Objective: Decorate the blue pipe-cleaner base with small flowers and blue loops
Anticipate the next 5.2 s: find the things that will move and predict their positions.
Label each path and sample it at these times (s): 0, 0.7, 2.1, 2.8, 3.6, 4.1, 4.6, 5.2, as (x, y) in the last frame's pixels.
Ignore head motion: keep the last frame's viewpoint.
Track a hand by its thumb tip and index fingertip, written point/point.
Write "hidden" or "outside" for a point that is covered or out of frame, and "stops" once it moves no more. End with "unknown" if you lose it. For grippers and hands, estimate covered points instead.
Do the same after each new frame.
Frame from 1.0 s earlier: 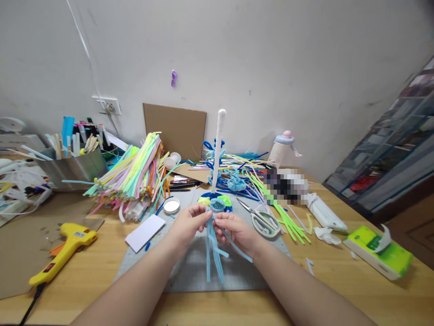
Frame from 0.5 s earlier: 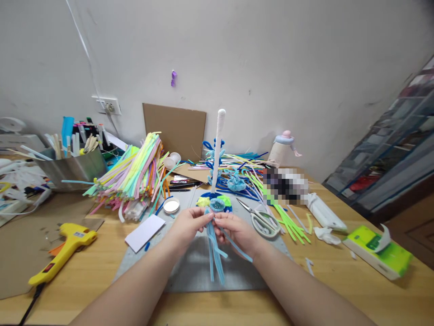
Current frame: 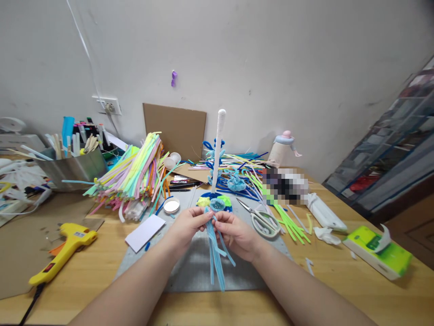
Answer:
bunch of light-blue pipe cleaners: (214, 243) (216, 244) (212, 229) (215, 240) (213, 237) (214, 232) (214, 235) (215, 236)
left hand: (214, 214)/(214, 220) (215, 215)/(217, 220) (216, 214)/(214, 214) (214, 211)/(213, 214) (209, 207)/(208, 209) (213, 212)/(212, 215) (216, 216)/(215, 220) (218, 216)/(214, 223)

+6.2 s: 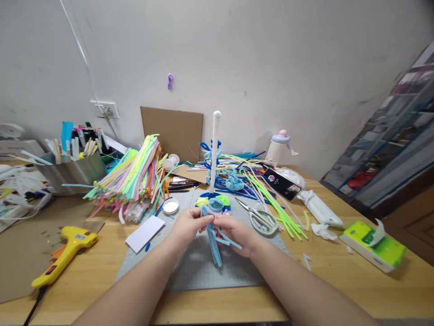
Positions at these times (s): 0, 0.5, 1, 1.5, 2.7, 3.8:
right hand: (213, 222)/(208, 228) (212, 222)/(213, 227) (214, 221)/(216, 225) (213, 221)/(212, 222) stops

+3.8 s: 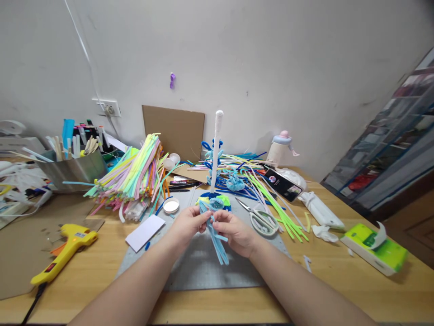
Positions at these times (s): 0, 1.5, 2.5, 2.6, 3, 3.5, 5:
bunch of light-blue pipe cleaners: (213, 233) (212, 229) (213, 224) (214, 223) (212, 227) stops
right hand: (214, 225)/(214, 221) (215, 217)/(213, 220) (216, 214)/(215, 218) (217, 212)/(214, 215) (214, 215)/(208, 219) stops

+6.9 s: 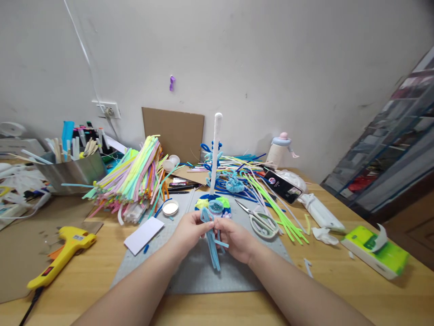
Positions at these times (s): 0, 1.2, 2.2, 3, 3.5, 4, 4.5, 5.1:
bunch of light-blue pipe cleaners: (211, 236) (212, 226) (207, 229) (208, 231) (207, 232) (207, 230) (208, 232) (210, 229)
left hand: (219, 223)/(215, 225) (212, 214)/(211, 217) (210, 213)/(209, 216) (212, 215)/(210, 217) (213, 217)/(211, 219) (213, 216)/(210, 218) (216, 218)/(213, 220) (214, 217)/(215, 218)
right hand: (214, 223)/(210, 227) (214, 218)/(213, 219) (211, 222)/(206, 224) (212, 225)/(205, 222) (213, 224)/(206, 223) (212, 224)/(205, 221) (212, 226)/(205, 224) (214, 218)/(210, 218)

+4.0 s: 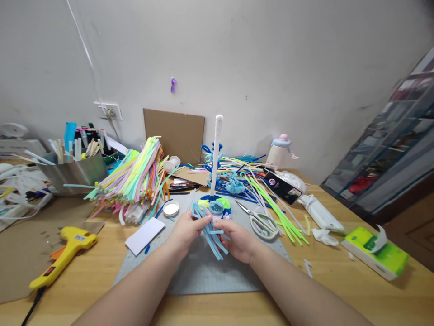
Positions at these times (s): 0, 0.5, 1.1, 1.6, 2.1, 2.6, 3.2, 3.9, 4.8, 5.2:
right hand: (213, 225)/(206, 221) (213, 227)/(206, 225) (215, 219)/(211, 219) (213, 226)/(208, 228) (212, 224)/(209, 226) (213, 225)/(212, 223) stops

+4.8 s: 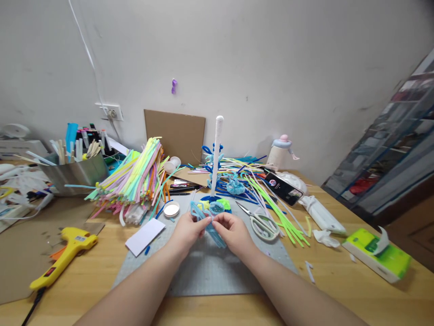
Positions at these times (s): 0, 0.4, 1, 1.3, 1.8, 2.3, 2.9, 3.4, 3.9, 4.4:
bunch of light-blue pipe cleaners: (208, 226) (207, 229) (207, 227) (207, 227) (207, 226) (206, 226) (206, 227) (206, 227) (208, 223) (216, 237)
left hand: (214, 217)/(211, 222) (216, 221)/(212, 220) (214, 218)/(211, 218) (214, 218)/(211, 219) (213, 217)/(210, 218) (212, 216)/(210, 217) (210, 215)/(210, 218) (212, 216)/(210, 218) (203, 205)/(202, 209) (209, 215)/(208, 216)

